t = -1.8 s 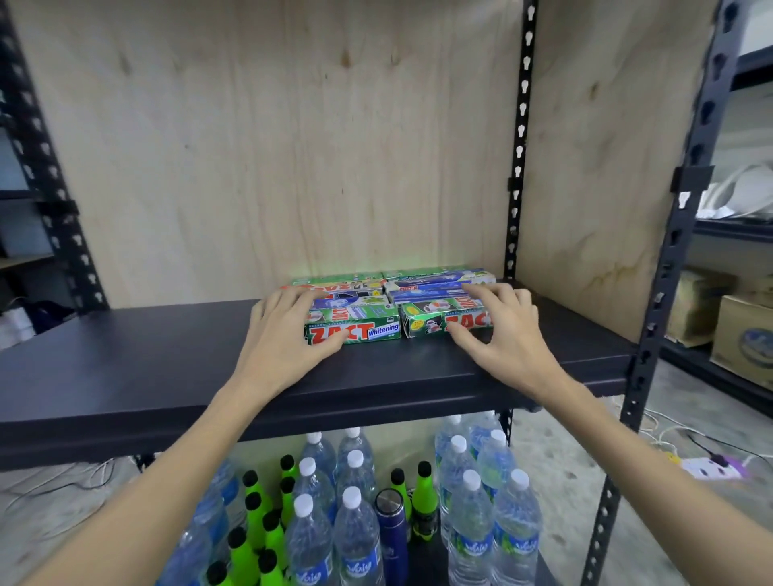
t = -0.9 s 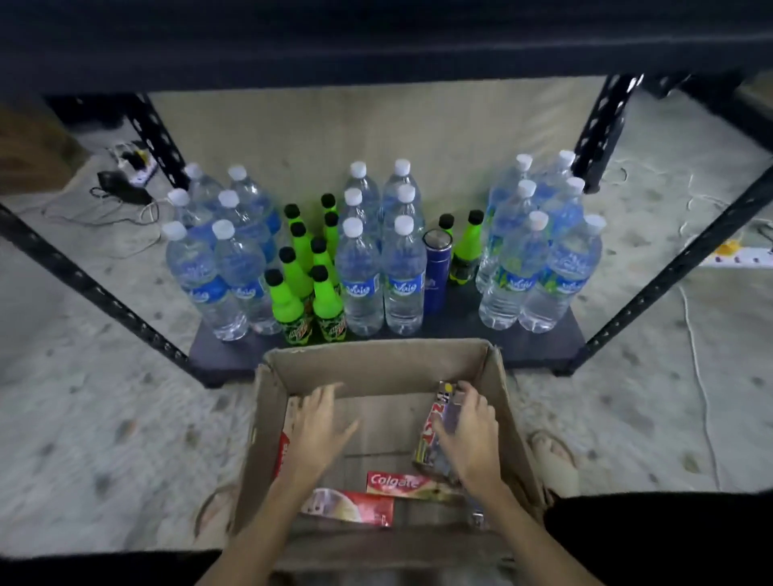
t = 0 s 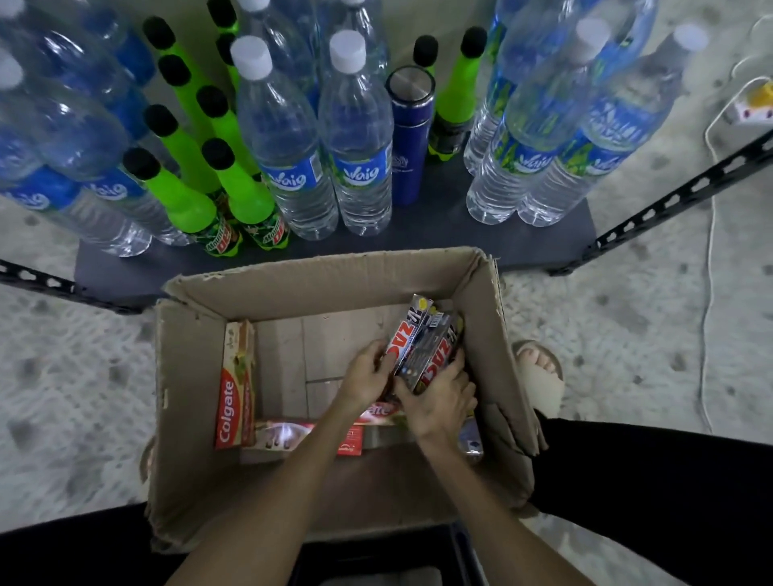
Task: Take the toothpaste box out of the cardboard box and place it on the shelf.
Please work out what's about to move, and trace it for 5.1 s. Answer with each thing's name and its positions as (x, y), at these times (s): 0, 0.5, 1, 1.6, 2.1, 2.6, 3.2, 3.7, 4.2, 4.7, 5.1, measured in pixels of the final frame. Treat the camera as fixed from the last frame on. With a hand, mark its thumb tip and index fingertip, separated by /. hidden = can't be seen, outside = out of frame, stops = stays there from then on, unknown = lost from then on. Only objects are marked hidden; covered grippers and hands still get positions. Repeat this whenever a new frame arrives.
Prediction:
black Zact Smokers toothpaste box: (403, 337) (408, 343) (376, 333) (217, 298) hidden hidden hidden hidden hidden hidden hidden
silver and black Zact toothpaste box: (431, 352) (440, 350) (430, 343) (463, 303) hidden hidden hidden hidden hidden hidden hidden
left hand: (394, 353)/(393, 346) (411, 363)/(401, 335) (382, 361)/(368, 342) (242, 355)/(233, 298) unknown
right hand: (396, 380)/(461, 356) (423, 378)/(466, 346) (416, 373)/(454, 327) (455, 366)/(505, 257) unknown

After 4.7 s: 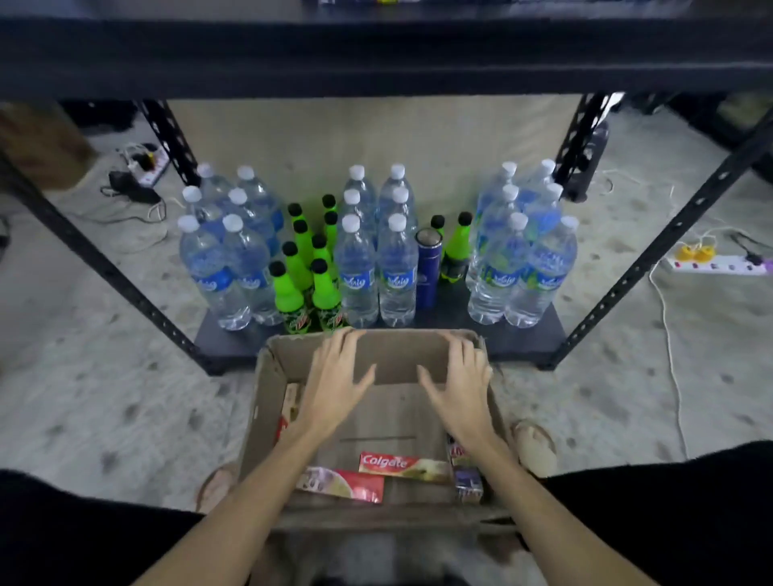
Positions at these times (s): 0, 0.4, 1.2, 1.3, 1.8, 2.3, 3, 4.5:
red and yellow Colgate toothpaste box: (338, 485) (338, 485) (351, 461) (357, 451) (363, 432) (300, 348) outside outside
red and yellow Colgate toothpaste box: (405, 466) (405, 466) (400, 418) (397, 406) (407, 370) (395, 303) outside outside
left hand: (374, 366)/(364, 332) (346, 456)/(338, 418) (340, 474)/(347, 449) (347, 470)/(354, 442) (348, 455)/(356, 422) (282, 365)/(292, 327) outside outside
right hand: (421, 369)/(439, 332) (401, 456)/(410, 409) (406, 443)/(413, 415) (406, 431)/(411, 405) (422, 393)/(422, 361) (413, 323)/(418, 283) outside outside

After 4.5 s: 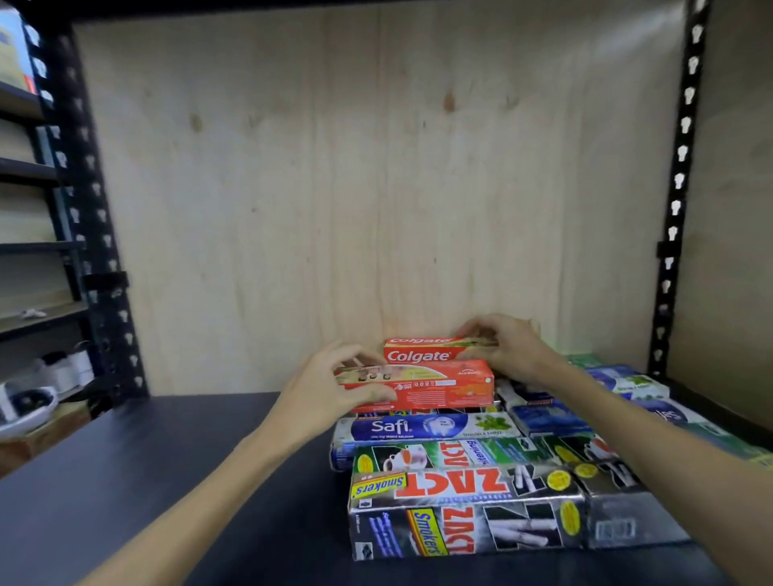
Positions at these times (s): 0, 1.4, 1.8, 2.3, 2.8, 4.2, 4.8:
red and yellow Colgate toothpaste box: (417, 385) (426, 370) (426, 369) (424, 370) (425, 363) stops
red and yellow Colgate toothpaste box: (447, 352) (436, 339) (427, 343) stops
left hand: (395, 390)/(384, 363) (406, 375)/(365, 340) (405, 377)/(373, 340) (395, 381)/(360, 343) outside/(364, 517) outside outside
right hand: (455, 356)/(459, 340) (457, 332)/(459, 317) (459, 334)/(463, 320) (463, 349)/(466, 336) outside/(495, 500) outside outside

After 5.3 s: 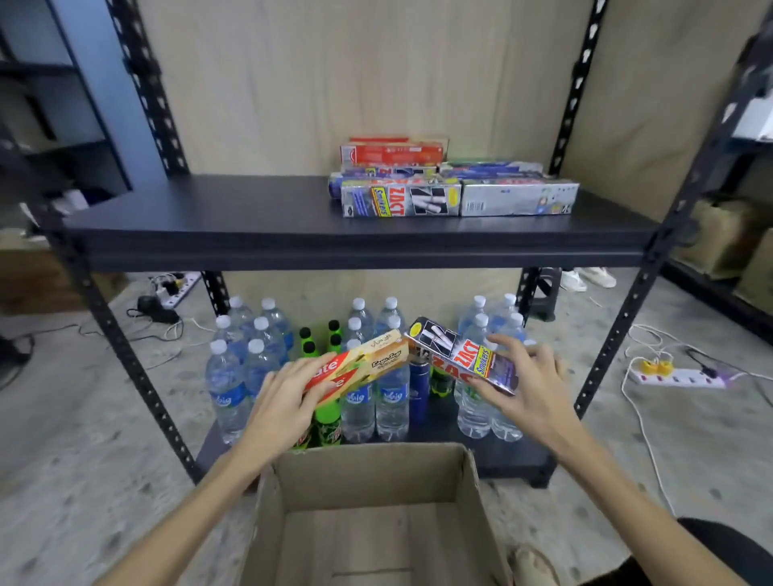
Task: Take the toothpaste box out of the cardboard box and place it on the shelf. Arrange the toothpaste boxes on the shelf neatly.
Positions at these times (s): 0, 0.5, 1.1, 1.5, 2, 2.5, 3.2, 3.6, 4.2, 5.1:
black Zact Smokers toothpaste box: (463, 355) (510, 223) (501, 160) (499, 170) (494, 159) (503, 162) stops
red and yellow Colgate toothpaste box: (354, 367) (363, 217) (394, 163) (395, 161) (394, 161) (391, 161) (389, 155) (351, 142) (239, 180) (240, 173)
left hand: (330, 379)/(335, 352) (320, 212)/(338, 192) (374, 149)/(385, 141) (375, 161)/(378, 139) (358, 162)/(354, 143) (349, 152)/(347, 146) (356, 171)/(343, 134) (314, 152)/(299, 125) (201, 172)/(191, 166) (206, 176)/(195, 165)
right hand: (469, 382)/(487, 342) (534, 233)/(542, 197) (524, 146)/(523, 132) (511, 158)/(506, 137) (473, 147)/(476, 128) (434, 173)/(433, 143) (431, 171)/(430, 136) (392, 156)/(392, 129) (273, 180)/(278, 172) (268, 174)/(277, 151)

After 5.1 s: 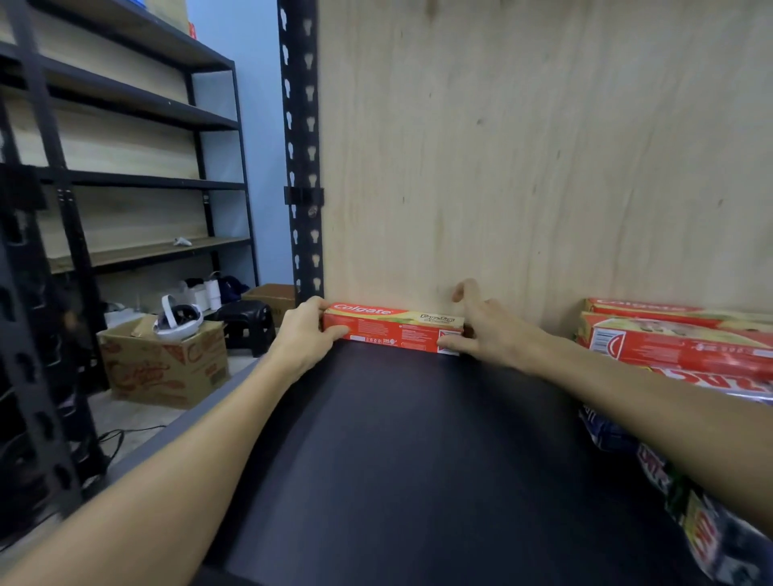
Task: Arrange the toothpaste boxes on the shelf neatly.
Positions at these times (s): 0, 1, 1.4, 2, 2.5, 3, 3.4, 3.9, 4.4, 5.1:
red and yellow Colgate toothpaste box: (682, 347) (723, 345) (711, 345) (703, 332) (695, 326) (612, 370) (451, 450) (423, 470) (423, 464) (424, 450)
left hand: (346, 329)/(334, 310) (649, 341)/(628, 300) (612, 339)/(598, 308) (596, 328)/(579, 287) (575, 330)/(567, 286) (488, 366)/(484, 312) (315, 423)/(326, 382) (283, 415)/(296, 481) (303, 426)/(308, 407) (344, 435)/(306, 384)
right hand: (439, 340)/(456, 303) (746, 349)/outside (764, 352)/outside (758, 348)/outside (762, 345)/outside (713, 386)/(704, 330) (560, 457)/(558, 430) (531, 491)/(523, 418) (534, 467)/(528, 413) (531, 488)/(524, 411)

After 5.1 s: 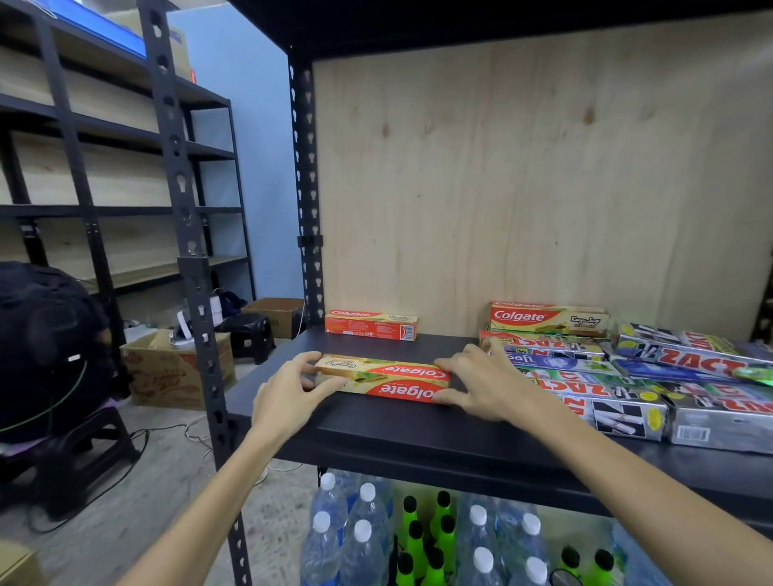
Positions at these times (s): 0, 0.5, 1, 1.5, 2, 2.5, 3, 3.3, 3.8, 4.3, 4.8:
red and yellow Colgate toothpaste box: (383, 378) (366, 381) (362, 374) (363, 347) (367, 332) stops
red and yellow Colgate toothpaste box: (548, 319) (548, 319) (548, 319) (548, 319) (548, 319) (548, 319) (548, 319) (548, 319) (548, 319) (546, 316) (520, 296)
left hand: (344, 372)/(322, 352) (358, 382)/(353, 369) (340, 397)/(344, 364) (333, 350)/(318, 328) (341, 334)/(329, 321) (339, 332)/(330, 319) (354, 330)/(338, 304) (412, 326)/(399, 300) (497, 313)/(482, 304) (508, 318)/(504, 309) (476, 306)/(469, 279)
right hand: (431, 389)/(436, 360) (368, 411)/(378, 401) (400, 384)/(407, 340) (391, 353)/(404, 336) (393, 345)/(410, 323) (392, 343)/(402, 323) (397, 338)/(410, 325) (433, 311)/(454, 285) (570, 311)/(592, 302) (569, 316)/(593, 308) (558, 321)/(572, 290)

